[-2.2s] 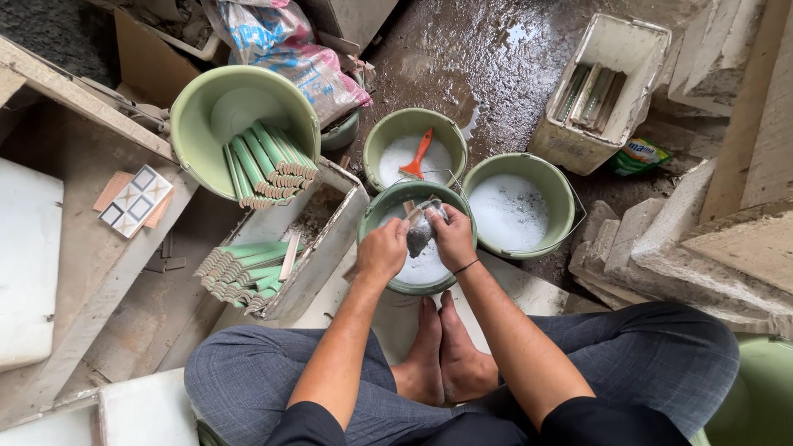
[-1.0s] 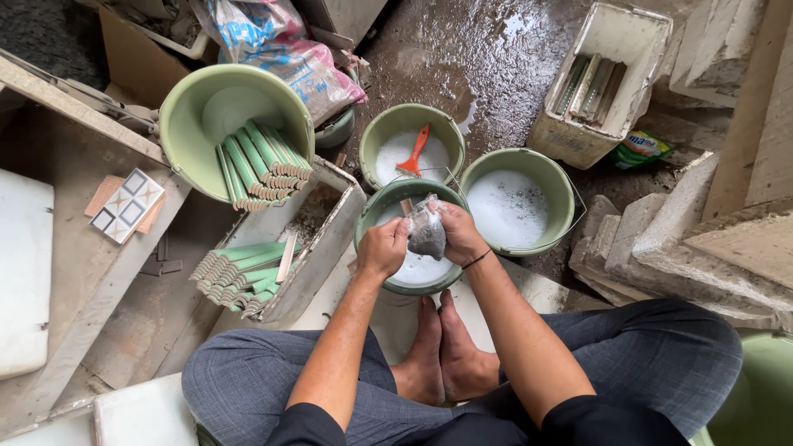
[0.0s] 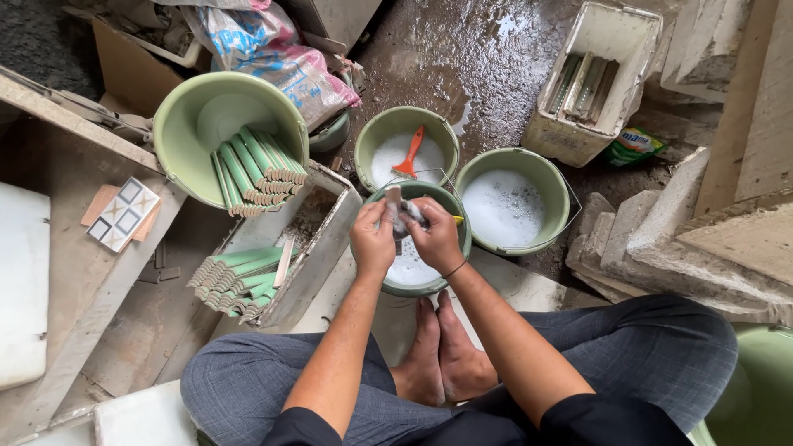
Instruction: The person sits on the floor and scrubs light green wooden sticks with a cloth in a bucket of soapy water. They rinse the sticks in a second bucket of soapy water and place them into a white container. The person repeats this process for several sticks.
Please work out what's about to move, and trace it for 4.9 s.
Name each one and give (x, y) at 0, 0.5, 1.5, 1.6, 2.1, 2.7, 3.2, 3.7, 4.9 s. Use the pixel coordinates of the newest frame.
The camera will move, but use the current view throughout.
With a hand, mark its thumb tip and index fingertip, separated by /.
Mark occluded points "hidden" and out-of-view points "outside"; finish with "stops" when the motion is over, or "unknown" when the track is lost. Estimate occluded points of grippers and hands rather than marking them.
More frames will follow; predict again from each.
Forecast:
light green trim stick with tan back: (394, 216) (401, 229) (368, 221) (373, 223) (373, 225) stops
gray scrubbing cloth: (410, 217) (409, 222) (427, 229) (429, 226) (426, 234) (432, 219) (422, 230) (414, 231) (415, 229)
left hand: (391, 205)/(390, 198) (392, 224)/(396, 214) (345, 223)/(339, 215) (351, 222)/(346, 217) (401, 231)/(402, 238) (391, 217)/(392, 224) (401, 222)/(402, 229) (394, 216)/(396, 223) (399, 215)/(398, 226)
right hand: (400, 215)/(404, 210) (411, 216)/(410, 211) (422, 215)/(417, 207) (425, 215)/(420, 207) (418, 230)/(417, 216) (441, 196)/(433, 197) (424, 218)/(416, 215) (412, 219)/(409, 215) (416, 221)/(410, 218)

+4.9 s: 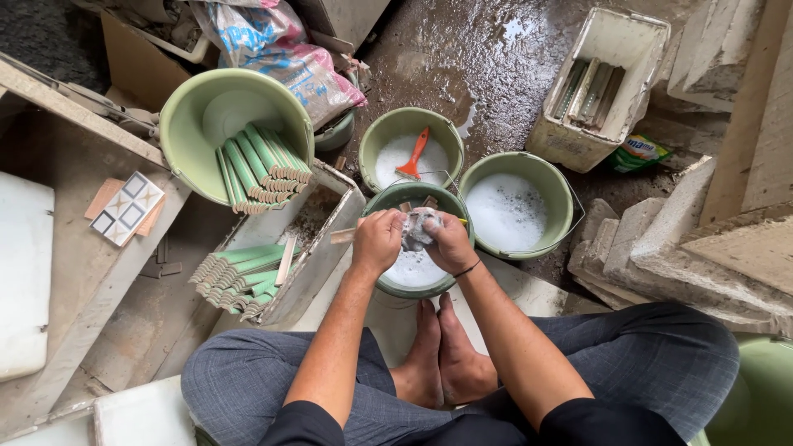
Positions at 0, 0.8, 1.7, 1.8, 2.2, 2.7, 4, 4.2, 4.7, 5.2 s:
light green trim stick with tan back: (378, 228) (366, 226) (399, 240) (400, 238) (403, 239) (397, 234) (397, 224) (384, 233) (375, 189) (395, 207)
gray scrubbing cloth: (419, 228) (433, 212) (428, 210) (419, 217) (422, 220) (405, 234) (402, 230) (393, 238) (395, 245) (405, 235)
left hand: (403, 214)/(401, 225) (389, 206)/(391, 214) (400, 244)/(404, 227) (405, 241)/(404, 230) (409, 246)/(401, 243) (406, 241)/(389, 235) (387, 212)/(399, 237) (383, 205)/(394, 210) (371, 169)/(375, 170) (379, 180)/(404, 193)
right hand: (419, 220)/(414, 217) (445, 190)/(441, 198) (426, 210)/(431, 203) (420, 222)/(423, 216) (426, 222)/(429, 218) (403, 236)/(407, 233) (395, 237)/(396, 228) (386, 245)/(388, 238) (398, 258)/(396, 251) (403, 238)/(401, 228)

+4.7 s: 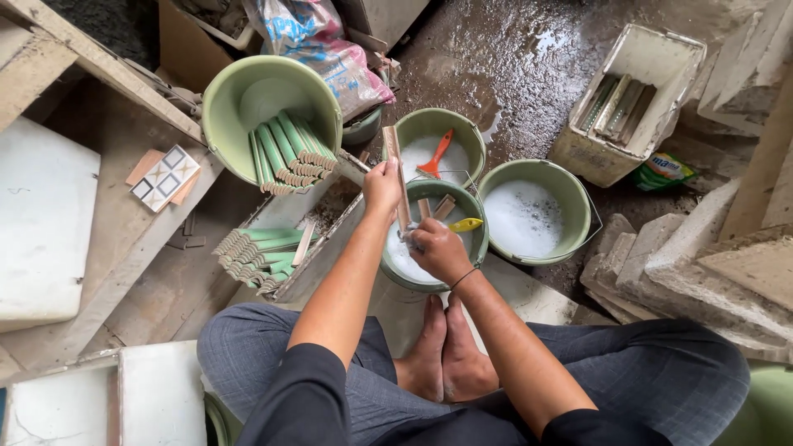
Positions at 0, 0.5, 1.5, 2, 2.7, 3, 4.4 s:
light green trim stick with tan back: (396, 181) (415, 198) (426, 235) (427, 228) (376, 180) (366, 178) (407, 179)
gray scrubbing cloth: (411, 237) (422, 227) (452, 196) (451, 195) (408, 236) (425, 228) (431, 218)
left hand: (395, 160)/(399, 162) (403, 171)/(425, 186) (430, 221)/(432, 211) (431, 223)/(431, 212) (362, 162)/(367, 157) (344, 162)/(354, 148) (391, 167)/(410, 168)
right hand: (412, 249)/(412, 242) (420, 229)/(419, 219) (451, 197)/(452, 187) (452, 201)/(454, 186) (405, 238)/(402, 232) (425, 229)/(422, 219) (430, 210)/(428, 206)

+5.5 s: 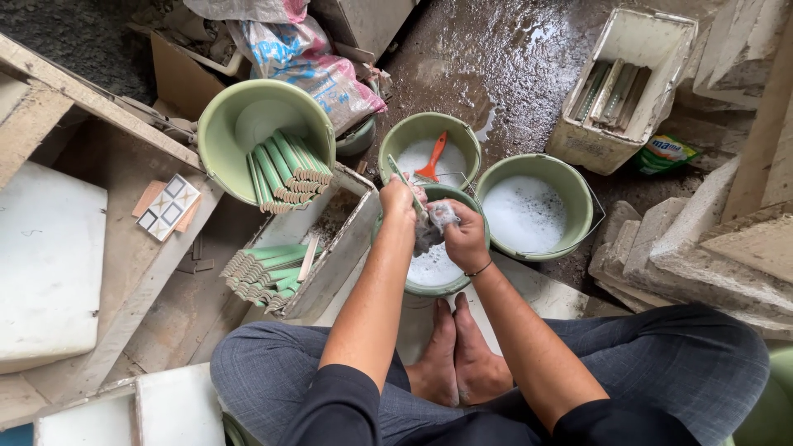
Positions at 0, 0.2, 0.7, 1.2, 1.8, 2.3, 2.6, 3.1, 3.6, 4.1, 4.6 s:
light green trim stick with tan back: (408, 186) (406, 186) (404, 187) (420, 223) (421, 225) (386, 208) (375, 177) (429, 102) (529, 169) (510, 170) (530, 178)
gray scrubbing cloth: (434, 224) (428, 227) (450, 212) (441, 232) (438, 233) (429, 234) (421, 250) stops
left hand: (388, 177)/(408, 176) (388, 176)/(408, 175) (420, 187)/(407, 173) (413, 216)/(425, 226) (418, 216)/(419, 228) (373, 196)/(408, 213) (328, 147)/(393, 160) (437, 72)/(459, 95) (543, 154)/(541, 155) (519, 173)/(522, 173) (536, 185)/(537, 185)
right hand: (436, 211)/(428, 207) (419, 226)/(420, 212) (456, 196)/(453, 186) (442, 210)/(429, 204) (434, 216)/(427, 209) (429, 228)/(424, 217) (427, 218)/(419, 206) (531, 129)/(517, 126) (540, 201)/(534, 203) (541, 196)/(533, 197) (545, 135)/(533, 142)

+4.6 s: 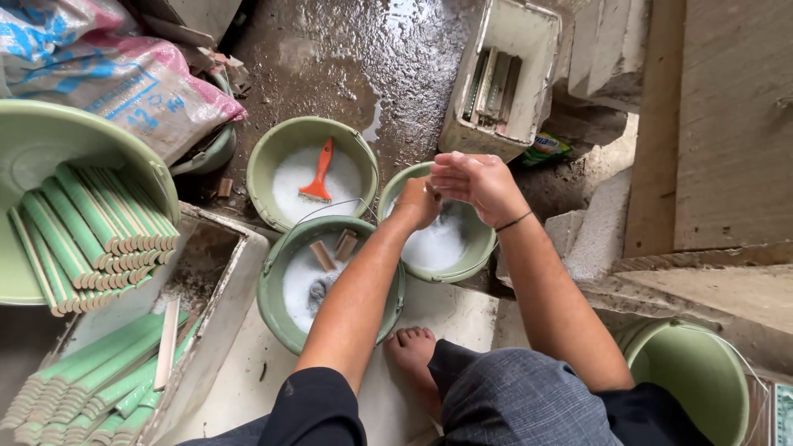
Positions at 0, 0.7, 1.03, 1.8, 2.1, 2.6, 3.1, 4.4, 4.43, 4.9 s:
light green trim stick with tan back: (432, 192) (430, 189) (431, 194) (426, 179) (418, 181) (435, 197) (434, 184) (452, 177) (455, 172) (505, 106)
left hand: (440, 200)/(440, 198) (437, 194)/(440, 188) (430, 196)/(436, 190) (435, 184)/(437, 176) (431, 184)/(435, 175) (435, 198)/(441, 191) (436, 187)/(446, 174) (458, 183)/(467, 174) (460, 178)/(470, 169) (525, 69)/(541, 42)
right hand: (450, 155)/(436, 161) (446, 215)/(444, 216) (450, 174)/(442, 184) (444, 192)/(439, 195) (441, 209)/(436, 212) (440, 162)/(428, 157) (441, 182)/(445, 160) (485, 152)/(470, 140) (489, 151)/(475, 139) (504, 152)/(490, 144)

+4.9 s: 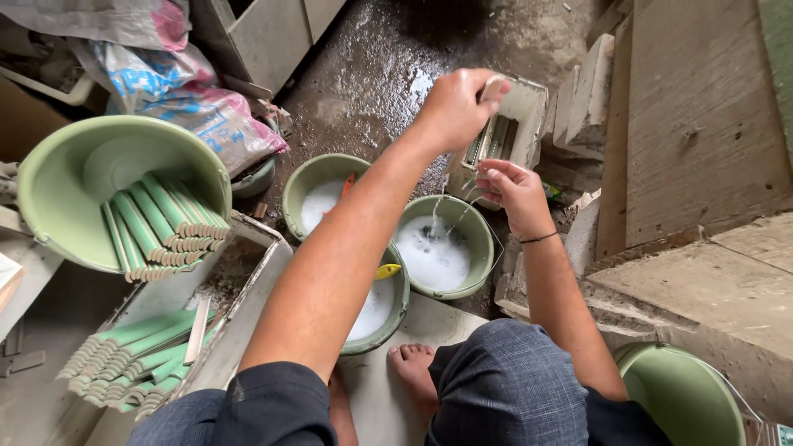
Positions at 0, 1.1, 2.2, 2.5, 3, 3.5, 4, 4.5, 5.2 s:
light green trim stick with tan back: (486, 130) (436, 229) (224, 177) (181, 210) (124, 255) (118, 241) stops
left hand: (497, 103)/(508, 87) (433, 227)/(432, 232) (216, 169)/(223, 154) (109, 269)/(105, 247) (150, 286)/(137, 266) (154, 265)/(129, 260) (136, 263)/(133, 251) (135, 265)/(128, 250) (343, 270)/(336, 268)
right hand: (490, 171)/(479, 166) (436, 230)/(435, 225) (445, 235)/(439, 230) (432, 247)/(426, 246) (433, 250)/(426, 248) (432, 249)/(426, 248) (434, 250)/(427, 247) (412, 239)/(402, 232) (362, 320)/(365, 313)

